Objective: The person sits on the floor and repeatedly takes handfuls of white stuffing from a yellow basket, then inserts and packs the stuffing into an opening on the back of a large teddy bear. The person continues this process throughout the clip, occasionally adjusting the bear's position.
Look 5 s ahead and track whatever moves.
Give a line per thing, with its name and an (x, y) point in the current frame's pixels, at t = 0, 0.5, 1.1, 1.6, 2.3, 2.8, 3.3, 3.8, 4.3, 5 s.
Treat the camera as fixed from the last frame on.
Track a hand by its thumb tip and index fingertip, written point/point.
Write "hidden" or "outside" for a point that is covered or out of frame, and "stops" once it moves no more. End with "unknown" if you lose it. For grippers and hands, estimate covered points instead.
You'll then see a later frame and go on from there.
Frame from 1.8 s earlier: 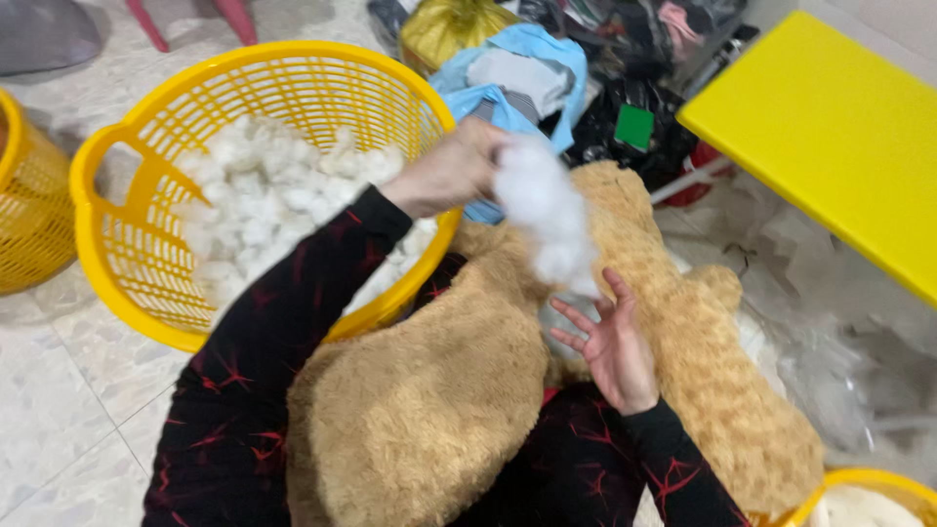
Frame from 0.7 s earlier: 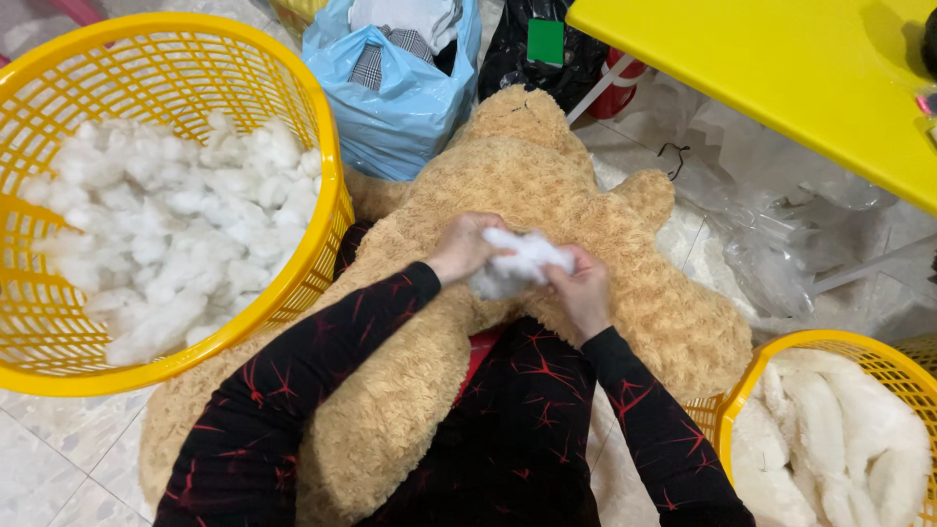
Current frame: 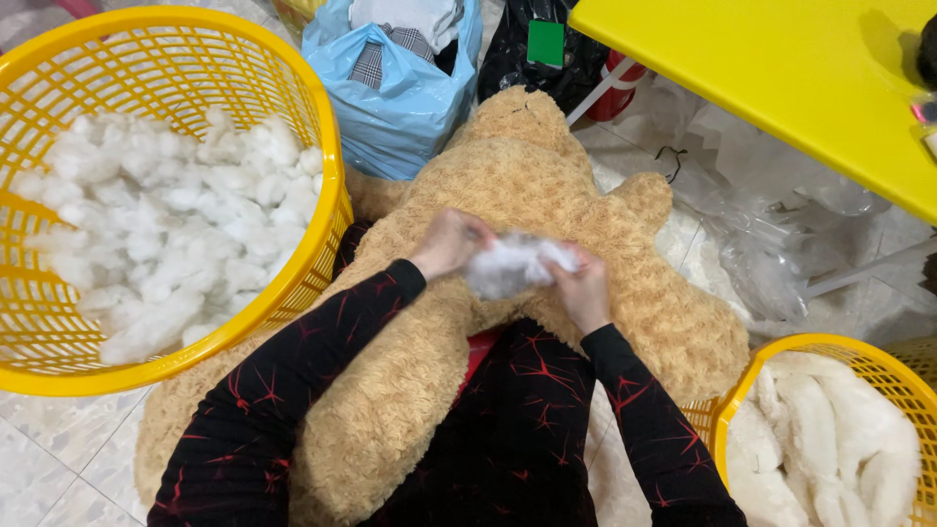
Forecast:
yellow basket of stuffing: (143, 202) (143, 202) (143, 202) (143, 202) (125, 185) (130, 197) stops
handful of white stuffing: hidden hidden hidden hidden hidden (264, 153) (477, 174) (529, 243) (525, 243) (488, 256)
left hand: (489, 247)/(494, 243) (474, 257)/(486, 240) (489, 326)/(508, 317) (286, 157)/(291, 146) (350, 227)/(347, 191) (266, 165)/(268, 163) (469, 197)/(471, 180) (516, 265)/(542, 200) (467, 227)/(473, 224) (465, 284)/(474, 276)
right hand: (543, 260)/(544, 249) (523, 277)/(538, 239) (529, 290)/(521, 267) (537, 279)/(514, 223) (310, 189)/(290, 162) (341, 187)/(327, 160) (519, 189)/(487, 183) (535, 264)/(528, 248) (562, 244)/(563, 235) (512, 279)/(505, 263)

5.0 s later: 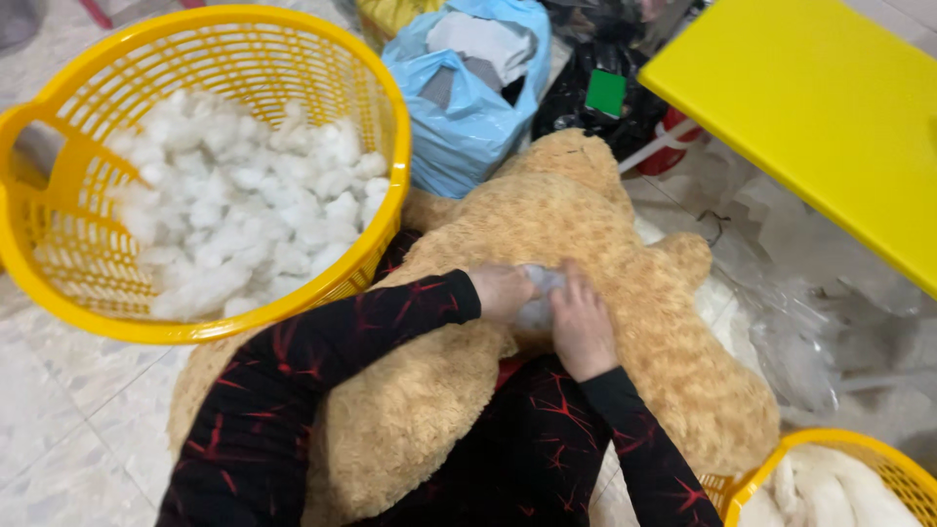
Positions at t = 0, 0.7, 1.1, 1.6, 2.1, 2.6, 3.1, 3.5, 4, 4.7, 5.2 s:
yellow basket of stuffing: (208, 176) (203, 145) (189, 150) (193, 147) (211, 170) (211, 170) (211, 170) (211, 170) (211, 170) (211, 170) (195, 131)
handful of white stuffing: hidden hidden hidden (346, 140) (373, 133) (596, 252) (587, 282) (567, 278) (560, 283) hidden hidden
left hand: (511, 310)/(520, 303) (330, 158)/(335, 124) (370, 135)/(326, 106) (346, 159)/(338, 147) (361, 164)/(374, 150) (581, 258)/(586, 230) (573, 276)/(577, 268) (512, 244)/(516, 240) (513, 320)/(523, 280) (393, 217)/(420, 199) (348, 181)/(349, 147)
right hand: (562, 315)/(557, 297) (344, 177)/(333, 165) (337, 171)/(332, 164) (348, 171)/(342, 164) (421, 186)/(443, 134) (589, 264)/(597, 237) (602, 291)/(602, 282) (613, 303)/(616, 291) (548, 324)/(554, 294) (577, 302)/(565, 246) (340, 252)/(333, 227)

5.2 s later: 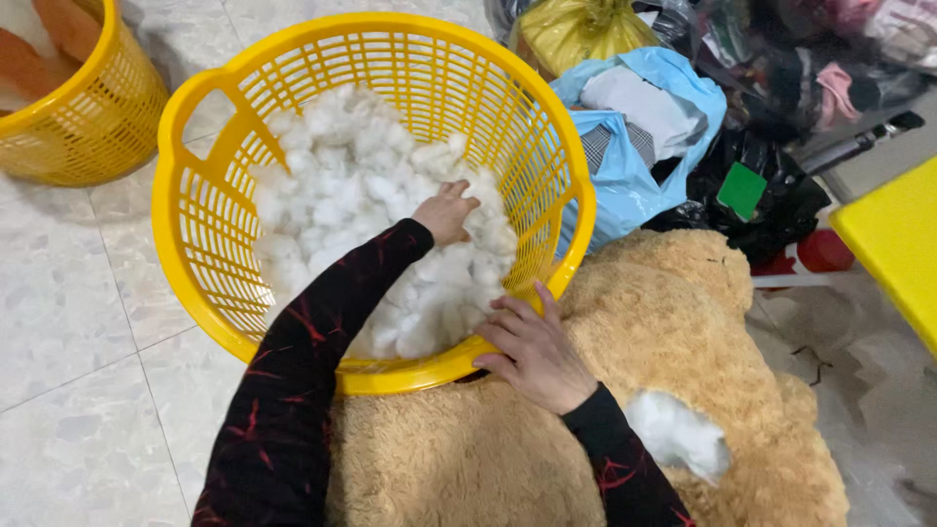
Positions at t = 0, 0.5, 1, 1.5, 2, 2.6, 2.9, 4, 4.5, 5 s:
yellow basket of stuffing: (373, 202) (371, 194) (386, 259) (386, 259) (386, 259) (386, 259) (386, 259) (357, 201) (366, 211) (373, 222)
handful of white stuffing: hidden (498, 218) (585, 288) (709, 461) (711, 469) (680, 434) hidden hidden hidden hidden
left hand: (466, 241)/(477, 205) (494, 224)/(484, 216) (581, 285)/(582, 270) (714, 417)/(707, 408) (703, 462)/(699, 449) (633, 488)/(663, 443) (670, 487)/(691, 464) (433, 282)/(448, 268) (420, 305)/(457, 274) (424, 239)/(436, 245)
right hand: (477, 364)/(475, 330) (473, 355)/(475, 326) (594, 358)/(641, 311) (734, 481)/(727, 473) (723, 482)/(729, 469) (666, 497)/(687, 458) (668, 478)/(678, 470) (480, 348)/(485, 325) (483, 352)/(486, 332) (487, 363)/(490, 322)

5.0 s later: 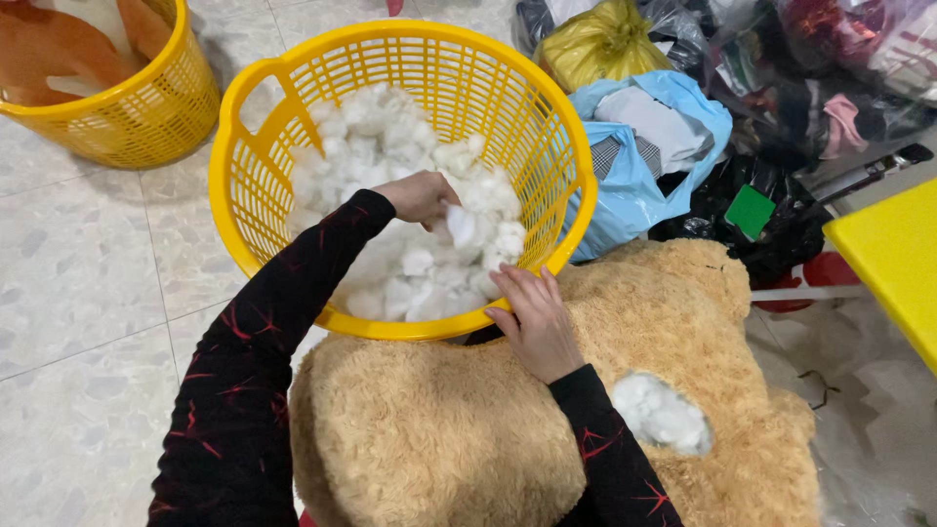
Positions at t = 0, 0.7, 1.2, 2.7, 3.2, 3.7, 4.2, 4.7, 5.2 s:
large tan teddy bear: (632, 392) (632, 392) (632, 392) (632, 392) (632, 375) (620, 370) (624, 376) (627, 384) (613, 366)
handful of white stuffing: (458, 224) (723, 385) (677, 404) (668, 402) (645, 391) hidden hidden hidden hidden
left hand: (443, 214)/(453, 221) (715, 399)/(719, 327) (646, 367)/(653, 354) (632, 367)/(635, 364) (585, 439)/(613, 409) (629, 416)/(667, 403) (597, 411)/(597, 402) (591, 415)/(589, 397) (648, 425)/(665, 403)
right hand: (491, 310)/(495, 274) (716, 410)/(788, 378) (730, 439)/(741, 430) (709, 414)/(714, 409) (665, 429)/(663, 405) (641, 416)/(640, 422) (603, 440)/(618, 420) (617, 445)/(612, 436) (629, 418)/(637, 427)

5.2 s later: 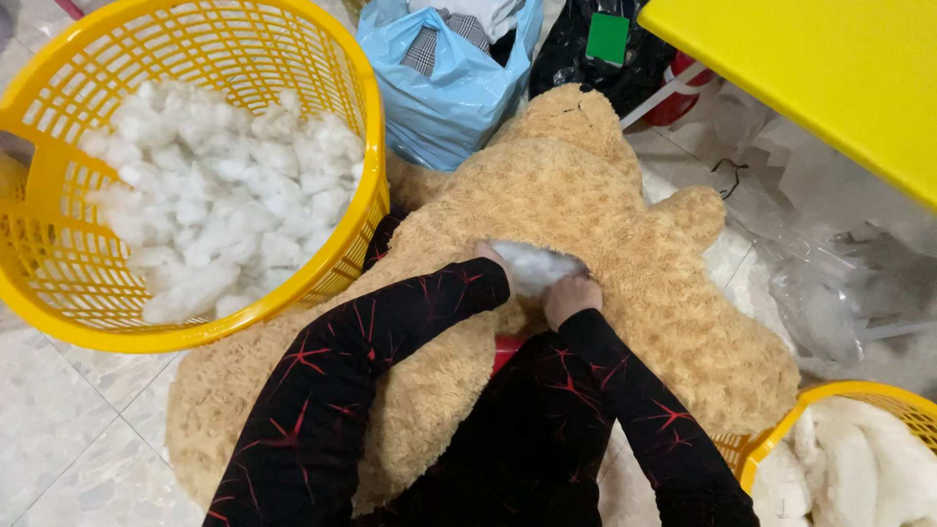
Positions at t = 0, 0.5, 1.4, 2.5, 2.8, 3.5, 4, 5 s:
yellow basket of stuffing: (183, 164) (183, 164) (175, 143) (167, 175) stops
handful of white stuffing: hidden hidden (286, 183) (329, 163) (384, 119) (619, 267) (619, 251) (563, 232)
left hand: (551, 296)/(563, 270) (458, 240)/(480, 223) (277, 202)/(278, 188) (329, 192)/(296, 125) (305, 240)/(300, 226) (573, 276)/(567, 260) (522, 271)/(539, 225) (565, 253)/(561, 209)
right hand: (551, 299)/(564, 303) (521, 273)/(528, 253) (338, 260)/(332, 228) (354, 182)/(340, 162) (392, 126)/(391, 110) (624, 276)/(630, 255) (631, 256)/(641, 238) (553, 273)/(560, 234)

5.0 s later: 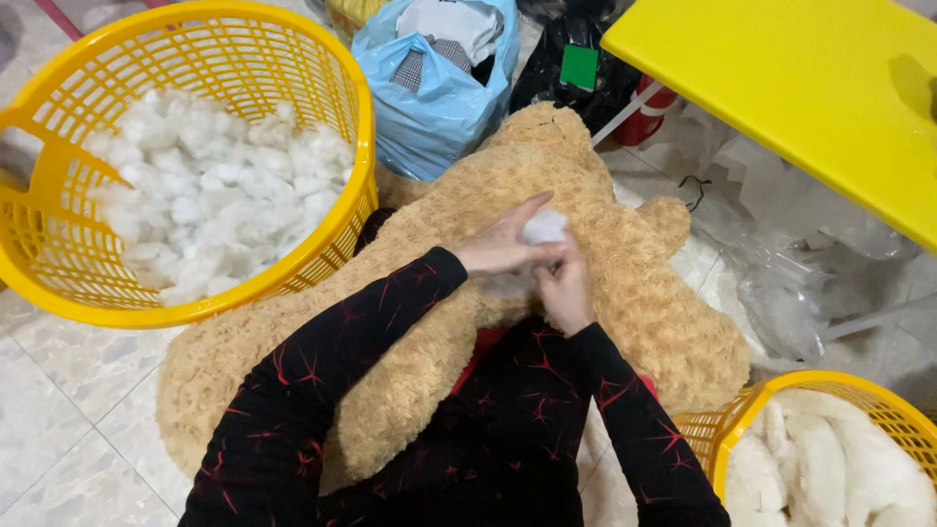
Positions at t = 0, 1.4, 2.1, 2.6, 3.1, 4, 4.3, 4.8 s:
large tan teddy bear: (501, 266) (501, 266) (501, 266) (501, 266) (501, 266) (510, 255) (510, 263) (519, 255)
handful of white stuffing: (545, 228) (494, 206) (527, 227) (492, 195) (536, 226) (529, 257) hidden hidden
left hand: (546, 246)/(542, 208) (491, 203)/(500, 190) (509, 220)/(516, 207) (478, 180)/(486, 181) (516, 228)/(527, 216) (504, 301)/(494, 284) (548, 283)/(545, 269) (481, 302)/(480, 287)
right hand: (536, 266)/(542, 231) (539, 274)/(529, 243) (571, 238)/(568, 234) (522, 283)/(514, 269) (573, 234)/(570, 231) (500, 300)/(512, 272) (510, 314)/(515, 314) (521, 316)/(502, 310)

